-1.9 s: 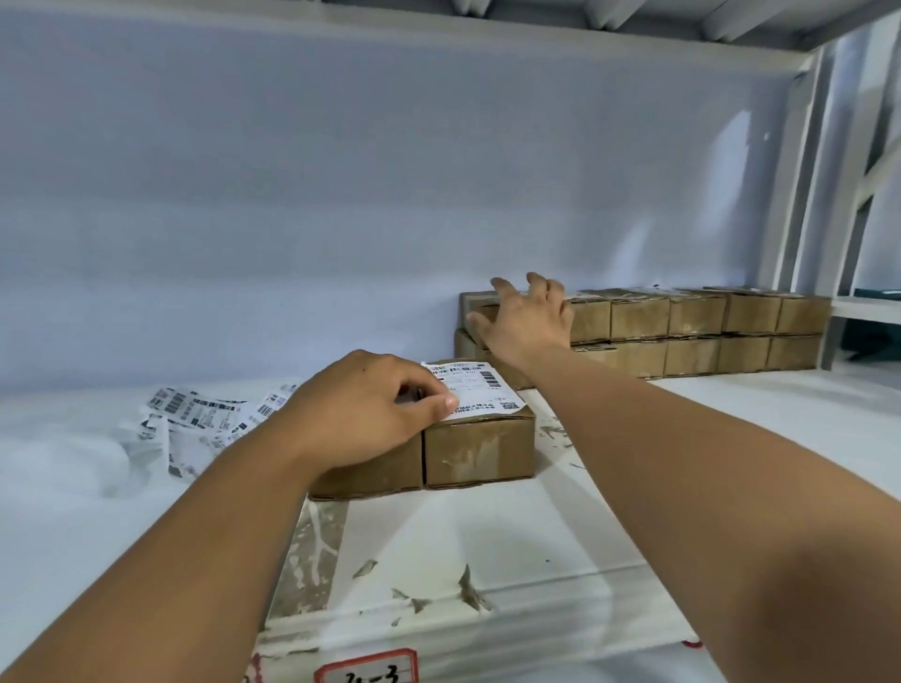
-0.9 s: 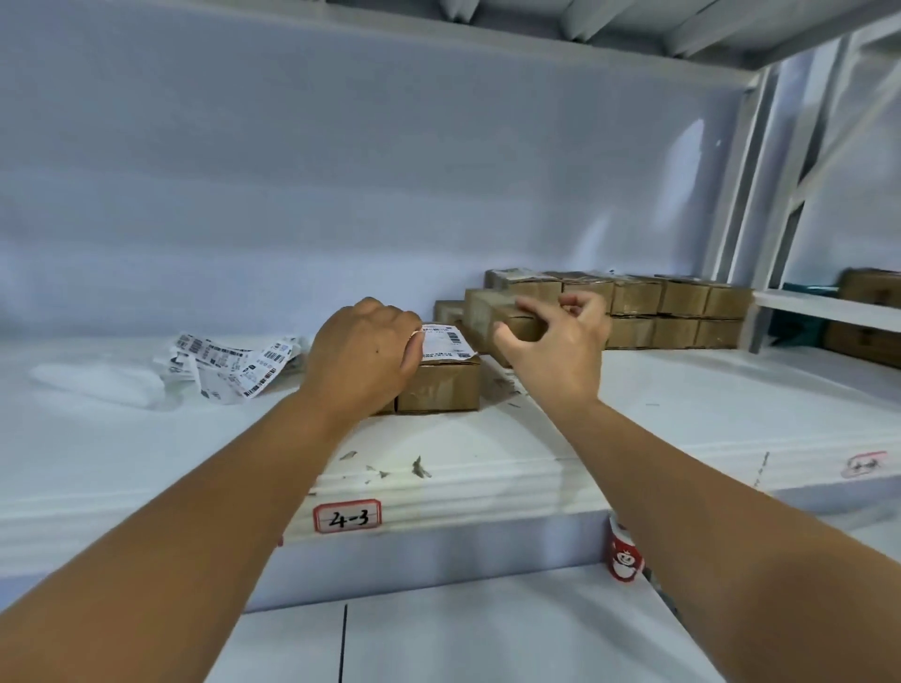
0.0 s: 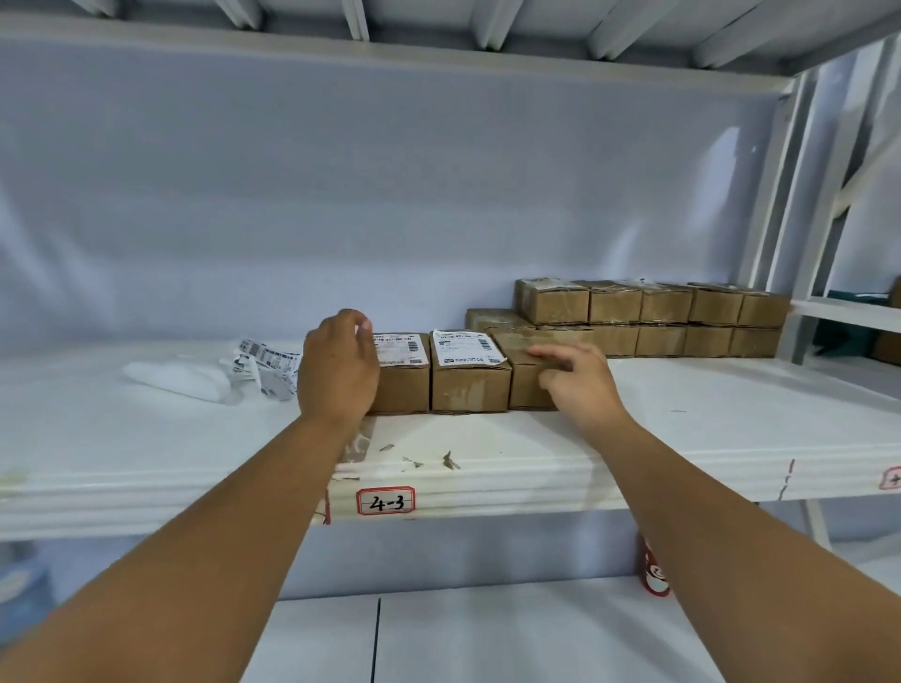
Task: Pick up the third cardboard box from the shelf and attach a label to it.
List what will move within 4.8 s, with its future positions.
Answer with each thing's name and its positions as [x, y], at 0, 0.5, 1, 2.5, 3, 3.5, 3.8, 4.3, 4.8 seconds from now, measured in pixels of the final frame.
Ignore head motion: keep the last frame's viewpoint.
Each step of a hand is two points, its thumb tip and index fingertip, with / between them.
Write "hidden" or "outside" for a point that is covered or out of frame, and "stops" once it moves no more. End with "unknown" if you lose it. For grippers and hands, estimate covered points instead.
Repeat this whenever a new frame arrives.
small cardboard box with label: [398, 376] [383, 375] [404, 378] [389, 358] stops
small taped cardboard box: [529, 372] [525, 371] [536, 369] [532, 367] [616, 385] stops
white printed shipping label: hidden hidden hidden [314, 352] [361, 262] [535, 321] [538, 341] [529, 318] [492, 295]
left hand: [360, 326]/[364, 322] [364, 342]/[366, 350] [371, 340]/[379, 354] [292, 389]/[296, 386] [326, 332]/[342, 320] [519, 387]/[505, 378] [456, 363]/[444, 335] [465, 383]/[453, 360] [449, 344]/[490, 354]
right hand: [551, 373]/[529, 342] [540, 374]/[527, 338] [540, 367]/[531, 337] [529, 367]/[525, 348] [528, 352]/[528, 347] [520, 358]/[511, 348] [525, 363]/[530, 345] [534, 379]/[565, 338] [499, 359]/[471, 331]

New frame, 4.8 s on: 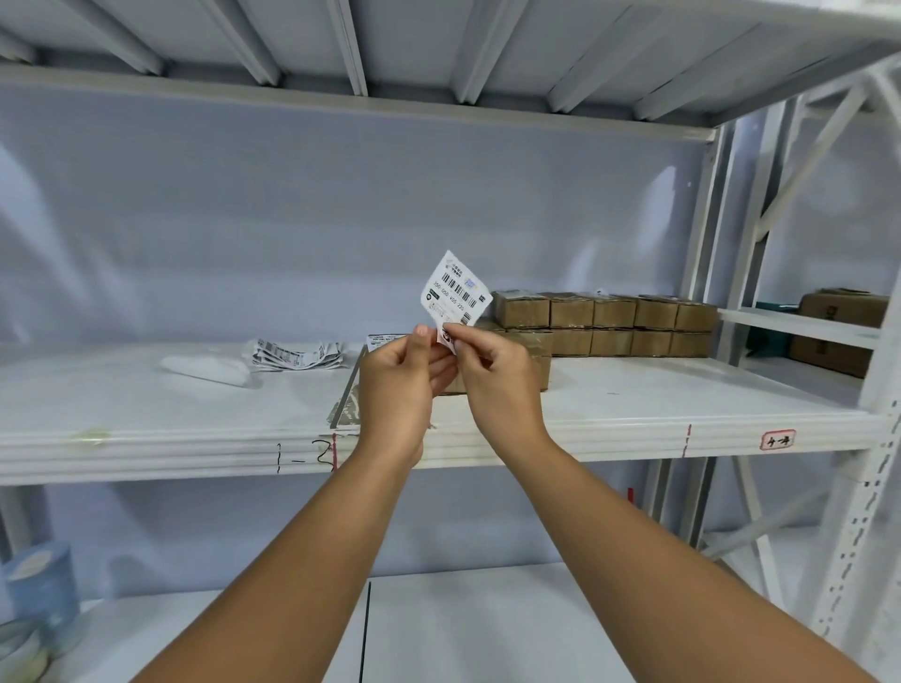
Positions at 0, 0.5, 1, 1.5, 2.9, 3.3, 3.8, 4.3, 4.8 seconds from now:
white printed shipping label: [455, 296] [410, 317] [453, 329] [522, 280] [414, 292] [477, 303] [517, 309] [523, 320] [521, 324]
white label backing paper: hidden hidden [409, 326] [312, 300] [217, 355] stops
left hand: [424, 329]/[452, 335] [427, 348]/[446, 344] [382, 356]/[390, 348] [281, 323]/[277, 335] [409, 313]/[417, 298] [465, 322]/[477, 296] [492, 318]/[505, 311] [504, 328]/[505, 322] [493, 324]/[498, 327]
right hand: [461, 341]/[441, 322] [431, 343]/[420, 335] [474, 319]/[466, 320] [499, 289]/[488, 283] [412, 330]/[401, 323] [499, 305]/[491, 305] [529, 315]/[519, 301] [533, 326]/[524, 317] [527, 327]/[519, 320]

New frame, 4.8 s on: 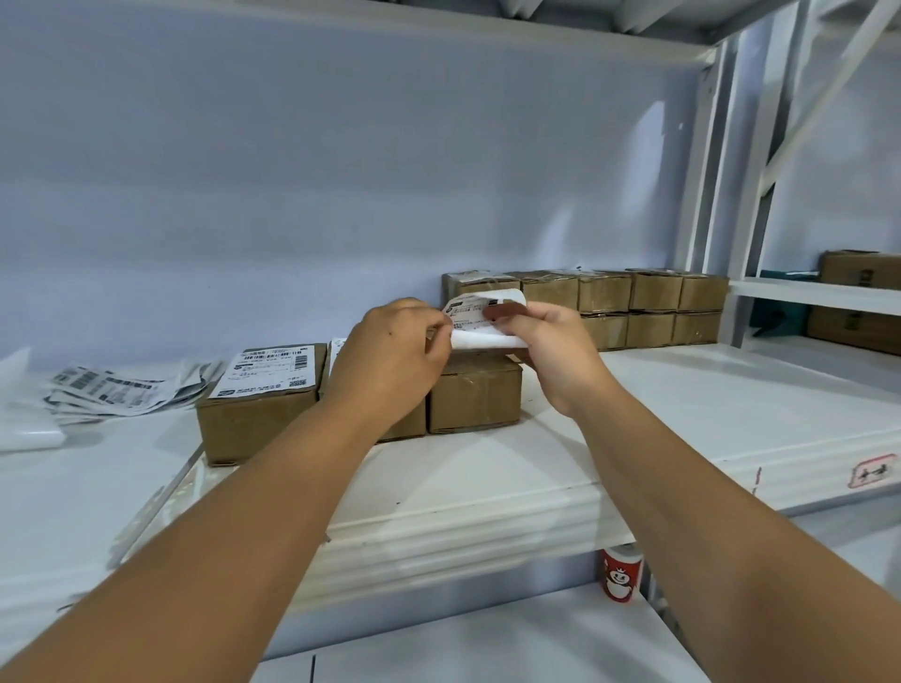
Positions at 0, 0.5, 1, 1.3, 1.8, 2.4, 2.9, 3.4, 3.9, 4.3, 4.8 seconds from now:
white printed shipping label: [483, 320] [464, 324] [464, 323] [464, 326] [466, 327] [469, 329] [468, 329] [457, 336] [463, 336] [463, 341] [466, 344]
left hand: [439, 323]/[448, 327] [435, 343]/[444, 336] [434, 341]/[444, 351] [438, 337]/[424, 377] [447, 336]/[445, 358] [435, 347]/[433, 350] [440, 354]/[447, 350] [444, 357]/[458, 353] [474, 369]/[464, 353] [470, 369]/[472, 344] [472, 375]/[475, 355]
right hand: [492, 324]/[479, 314] [478, 338]/[472, 320] [474, 339]/[471, 313] [475, 341]/[474, 311] [467, 348]/[470, 316] [471, 346]/[472, 313] [466, 352]/[467, 321] [466, 355]/[458, 350] [503, 351]/[479, 339] [502, 357]/[476, 346] [501, 348]/[483, 340]

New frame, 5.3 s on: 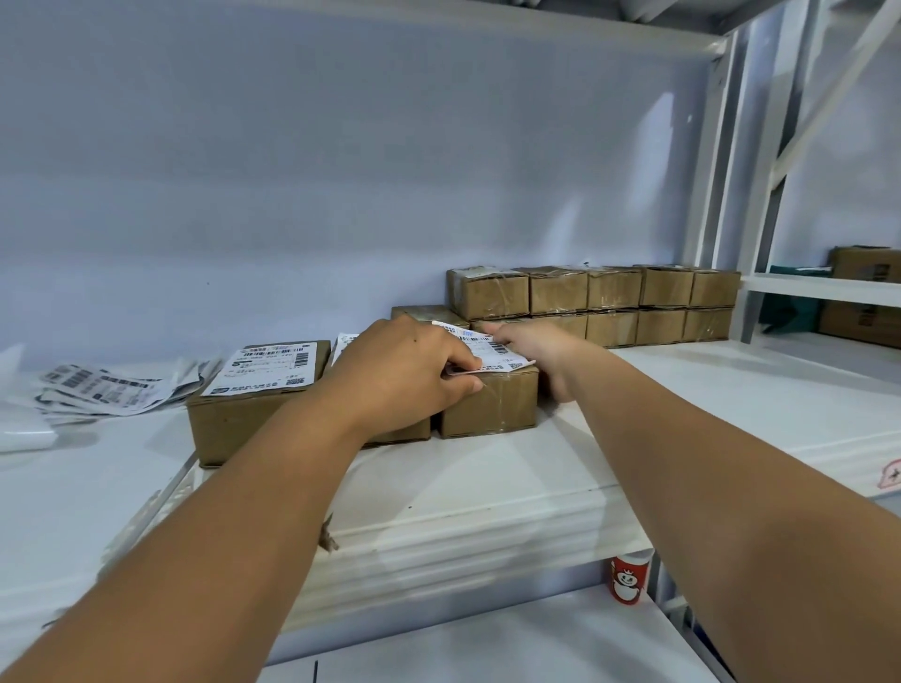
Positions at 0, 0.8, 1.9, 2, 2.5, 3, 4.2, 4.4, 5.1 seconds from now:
small taped cardboard box: [487, 394] [491, 397] [491, 391] [491, 392] [471, 397] [460, 399] [467, 413] [472, 406] [465, 393]
small taped cardboard box: [422, 314] [422, 314] [422, 314] [422, 314] [422, 314] [422, 314] [384, 318] [376, 314] [531, 347]
white printed shipping label: [483, 349] [499, 365] [481, 346] [481, 346] [476, 351] [457, 356] hidden hidden [468, 358]
left hand: [485, 370]/[491, 357] [489, 366]/[491, 355] [500, 353]/[465, 358] [494, 347]/[456, 358] [486, 347]/[444, 359] [482, 368]/[472, 346] [445, 345]/[437, 352] [450, 339]/[443, 345] [438, 358]/[433, 353]
right hand: [486, 340]/[470, 337] [463, 344]/[421, 332] [500, 320]/[479, 359] [499, 321]/[471, 357] [463, 393]/[461, 380] [481, 413]/[455, 399] [410, 321]/[416, 320] [394, 303]/[408, 293] [515, 343]/[525, 325]

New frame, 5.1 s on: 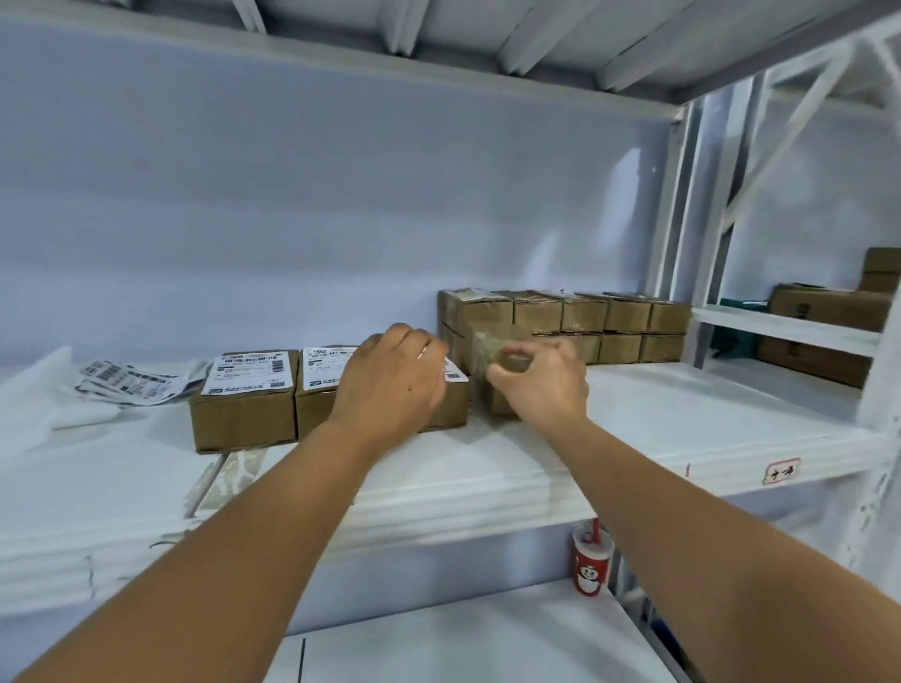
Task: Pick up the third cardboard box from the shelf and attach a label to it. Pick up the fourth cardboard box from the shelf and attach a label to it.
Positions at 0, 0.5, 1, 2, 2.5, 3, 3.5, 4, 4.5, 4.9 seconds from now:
small taped cardboard box: [449, 399] [434, 389] [433, 389] [431, 378] stops
small taped cardboard box: [500, 366] [496, 376] [490, 391] stops
white printed shipping label: [453, 370] [426, 362] stops
curled white label sheet: hidden hidden hidden hidden hidden hidden [168, 372] [144, 322] [134, 312] [132, 339]
left hand: [429, 371]/[425, 366] [428, 396]/[424, 353] [416, 399]/[417, 370] [395, 394]/[404, 359] [117, 411]/[138, 379] [188, 360]/[170, 375] [153, 374]/[149, 376] [122, 335]/[142, 337] [107, 327]/[121, 320] [97, 320]/[90, 313]
right hand: [490, 361]/[500, 346] [496, 360]/[507, 359] [474, 374]/[487, 364] [497, 361]/[492, 350] [229, 412]/[220, 401] [243, 351]/[228, 351] [245, 336]/[243, 339] [199, 339]/[179, 330] [155, 361]/[193, 322] [168, 377]/[200, 361]

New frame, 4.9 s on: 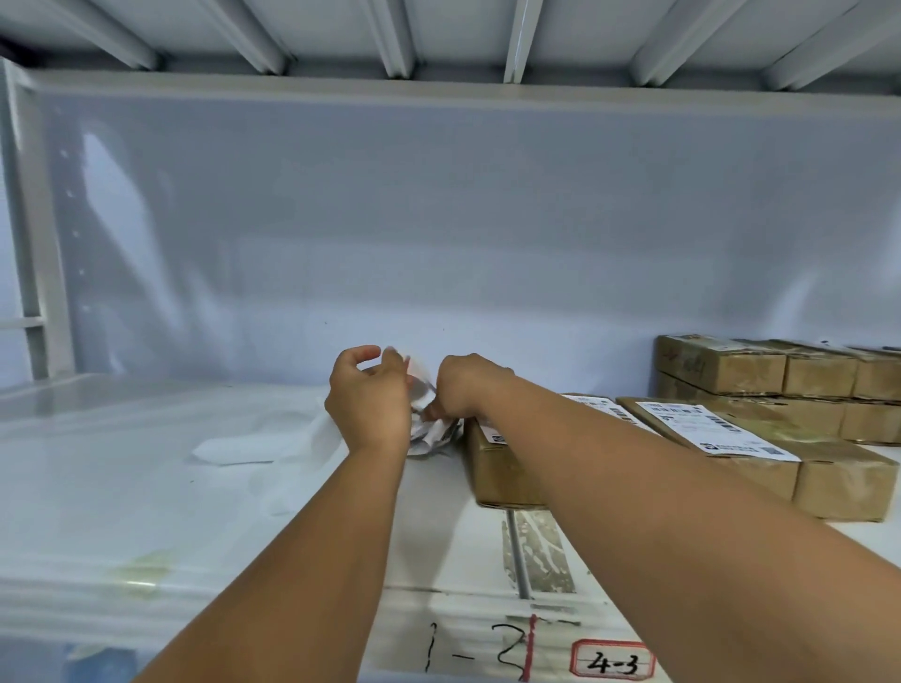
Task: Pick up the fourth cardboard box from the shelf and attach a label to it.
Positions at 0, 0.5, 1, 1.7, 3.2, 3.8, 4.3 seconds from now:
curled white label sheet: [411, 375] [413, 396] [401, 347] [320, 301] [350, 310] [316, 339] [363, 305]
white printed shipping label: hidden hidden [422, 419] [390, 411] [437, 347] [507, 355] [421, 346]
left hand: [386, 354]/[381, 347] [392, 388]/[395, 382] [368, 344]/[370, 340] [272, 310]/[276, 295] [321, 352]/[313, 348] [270, 374]/[268, 357] [330, 319]/[335, 315]
right hand: [419, 412]/[446, 398] [430, 437]/[449, 416] [435, 440]/[449, 415] [421, 447]/[440, 421] [445, 341]/[455, 337] [530, 340]/[529, 339] [455, 351]/[448, 348]

